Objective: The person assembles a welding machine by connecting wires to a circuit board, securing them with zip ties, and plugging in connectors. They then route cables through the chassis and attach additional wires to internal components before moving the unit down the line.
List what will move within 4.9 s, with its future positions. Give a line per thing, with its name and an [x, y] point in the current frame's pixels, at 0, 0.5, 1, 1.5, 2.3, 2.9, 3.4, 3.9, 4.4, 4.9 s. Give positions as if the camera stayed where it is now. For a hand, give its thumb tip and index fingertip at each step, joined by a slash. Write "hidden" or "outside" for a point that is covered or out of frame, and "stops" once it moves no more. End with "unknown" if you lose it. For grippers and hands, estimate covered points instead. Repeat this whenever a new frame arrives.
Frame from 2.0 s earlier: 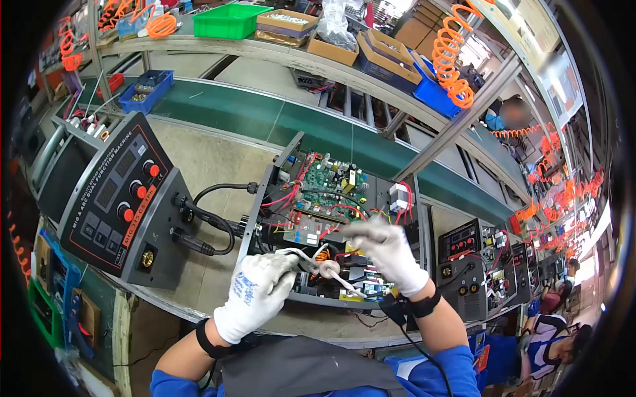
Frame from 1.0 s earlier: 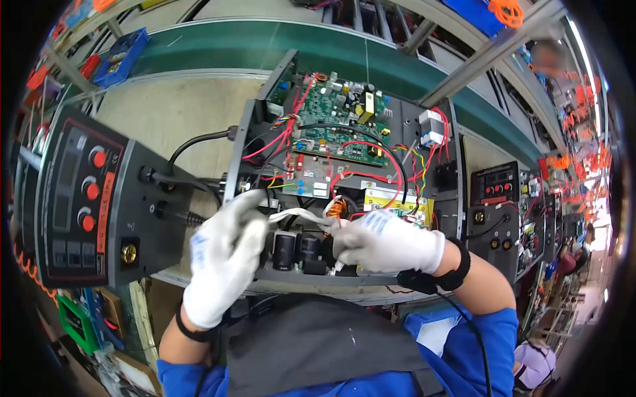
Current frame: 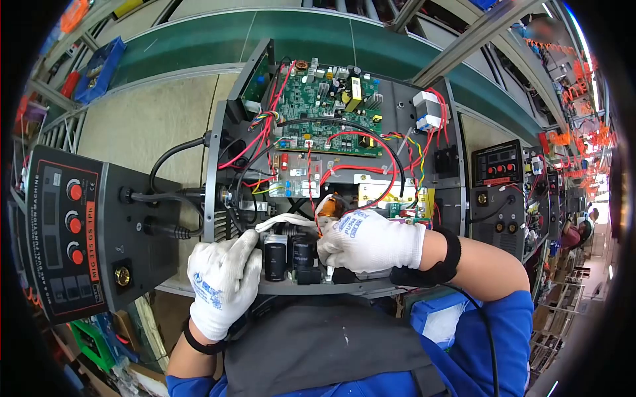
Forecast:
twisted red wire with white connector: [399, 281] [399, 281] [399, 281] [405, 262] [542, 81] [489, 158] [319, 110] [300, 85] [301, 86] [277, 65]
thin red wire with white connector: hidden hidden hidden hidden [571, 234] [555, 173] [373, 54] [345, 71] [346, 68] hidden
left hand: [248, 254]/[252, 236] [253, 254]/[252, 234] [248, 251]/[253, 239] [441, 257]/[456, 247] [602, 156]/[584, 125] [540, 132]/[538, 112] [272, 10]/[278, 11] [243, 16]/[256, 15] [247, 23]/[256, 20] [257, 32]/[262, 29]
right hand: [335, 263]/[331, 263] [336, 267]/[328, 266] [506, 211]/[482, 182] [463, 288]/[460, 269] [556, 189]/[549, 126] [559, 154]/[543, 132] [372, 47]/[372, 49] [337, 65]/[345, 62] [339, 67]/[339, 58] [295, 33]/[290, 31]

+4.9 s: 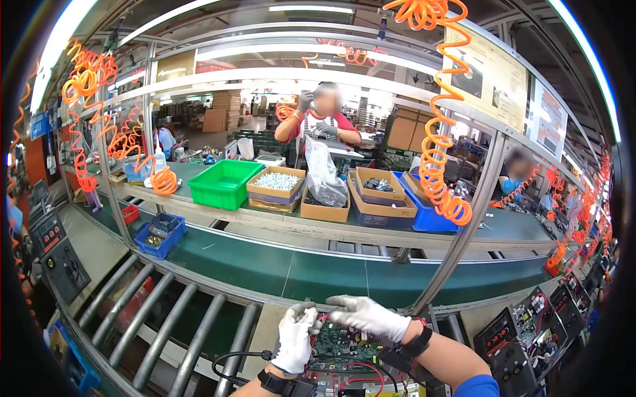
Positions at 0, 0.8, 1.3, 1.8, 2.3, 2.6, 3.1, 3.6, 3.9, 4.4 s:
twisted red wire with white connector: [320, 322] [358, 313] [397, 351] [397, 356] [399, 357] [397, 360] [374, 325] stops
left hand: [314, 310]/[315, 304] [329, 317]/[324, 308] [303, 305]/[291, 288] [308, 306]/[302, 290] [313, 306]/[308, 292] [315, 306]/[311, 294] [319, 307]/[318, 295] outside outside unknown
right hand: [334, 314]/[329, 306] [355, 319]/[353, 315] [351, 314]/[350, 314] [351, 315]/[350, 312] [353, 313]/[350, 312] [351, 313]/[350, 309] [412, 325]/[417, 293] outside/[455, 388] outside unknown

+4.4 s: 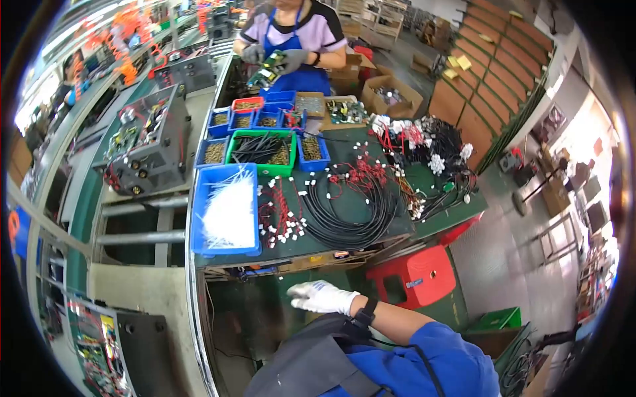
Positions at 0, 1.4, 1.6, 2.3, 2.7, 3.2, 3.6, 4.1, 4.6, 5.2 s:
long black cable with red leads: hidden [364, 160] [368, 147] [362, 138] [348, 170] [179, 337] outside hidden hidden hidden
black cable with socket and red leads: hidden [455, 187] [457, 180] [432, 157] [370, 146] [217, 209] [206, 181] [95, 277] [58, 289] [66, 309]
left hand: [159, 391]/[139, 394] [368, 167]/[370, 172] [370, 150]/[371, 157] [362, 127]/[347, 123] [310, 144]/[311, 120] [149, 358]/[148, 330] outside/[124, 394] unknown
right hand: [297, 303]/[293, 293] [467, 175]/[464, 176] [472, 168]/[470, 168] [452, 147]/[447, 145] [412, 113]/[407, 111] [211, 190]/[204, 194] [185, 193]/[179, 176] [72, 265]/[78, 271] [53, 287]/[61, 282] [66, 298]/[69, 294]

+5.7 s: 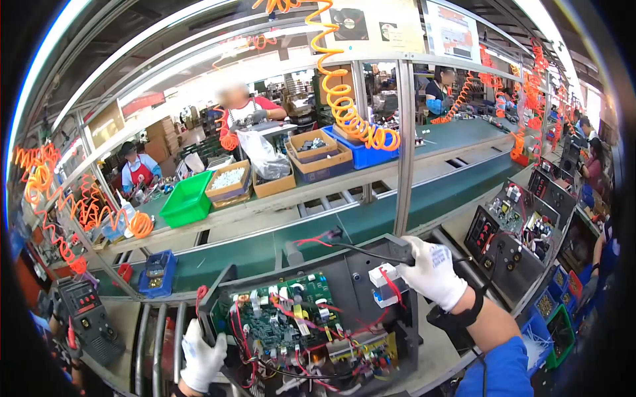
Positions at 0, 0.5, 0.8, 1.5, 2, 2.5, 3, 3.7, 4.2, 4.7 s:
open grey welding machine chassis: [308, 323] [311, 375] [289, 374] stops
long black cable with red leads: [204, 323] outside outside outside outside [362, 386] outside outside outside outside
black cable with socket and red leads: [368, 253] [374, 361] [388, 365] [485, 330] [453, 328] [438, 335] [399, 340] [292, 383] outside [392, 344]
left hand: [221, 335]/[211, 326] outside outside outside [364, 378]/[358, 361] [372, 375]/[364, 350] outside outside outside [378, 375]/[385, 354]
right hand: [401, 265]/[403, 239] [421, 362]/[434, 335] [425, 387]/[437, 374] [554, 307]/[534, 323] [521, 301]/[500, 316] [495, 284]/[483, 306] [450, 354]/[433, 351] [414, 329]/[410, 303] [405, 351]/[403, 324] [410, 348]/[391, 333]

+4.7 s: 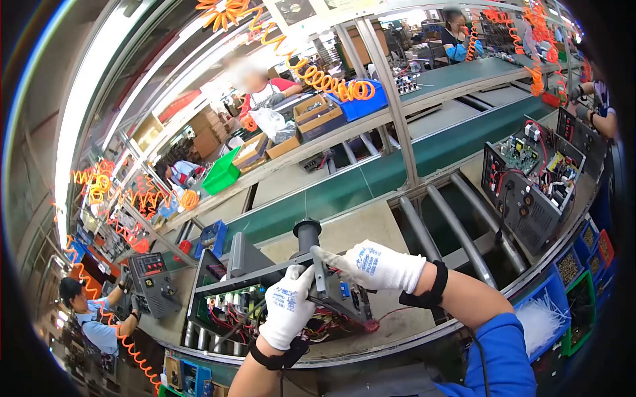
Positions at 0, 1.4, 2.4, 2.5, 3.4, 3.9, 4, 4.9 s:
long black cable with red leads: [313, 323] [320, 351] [321, 349] [323, 349] [321, 304] [305, 349] [304, 353] [206, 387]
black cable with socket and red leads: [323, 260] [343, 261] [332, 262] [332, 260] [340, 260] [296, 293] [291, 295] [234, 376]
left hand: [312, 288]/[315, 267] [323, 288]/[323, 271] [314, 283]/[313, 275] [315, 284]/[316, 274] [297, 293]/[302, 278] [284, 295]/[282, 286] [280, 297]/[278, 288] [230, 393]/[231, 383]
right hand: [349, 271]/[312, 245] [355, 266]/[348, 259] [330, 269]/[329, 252] [330, 272]/[327, 248] [334, 274]/[331, 250] [312, 323]/[318, 271] [306, 323]/[312, 273] [230, 369]/[206, 347]

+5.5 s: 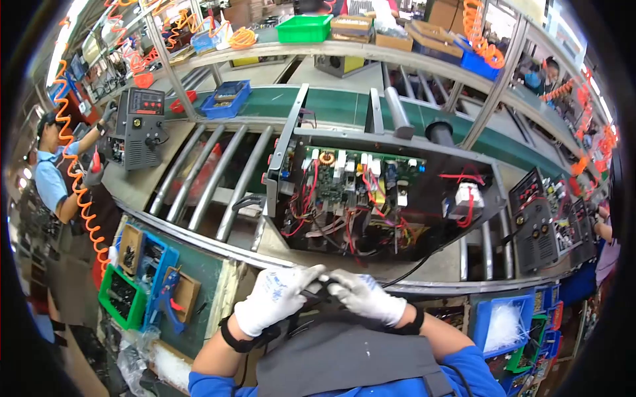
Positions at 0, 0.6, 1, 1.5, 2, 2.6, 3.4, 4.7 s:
long black cable with red leads: [298, 323] [279, 274] [249, 272] [254, 267] [312, 279] [332, 126] [481, 181] [430, 158]
black cable with socket and red leads: [407, 273] [432, 271] [412, 263] [410, 263] [410, 270] stops
left hand: [309, 290]/[322, 266] [288, 263]/[282, 256] [278, 238]/[270, 217] [281, 229]/[273, 220] [308, 291]/[307, 279] [300, 130]/[298, 113] [377, 118]/[385, 104] [343, 157]/[342, 149]
right hand: [330, 290]/[325, 279] [376, 230]/[378, 233] [347, 218]/[356, 217] [344, 217]/[353, 215] [326, 303]/[322, 258] [599, 266]/[602, 229] [588, 292]/[593, 267] [568, 171]/[564, 164]

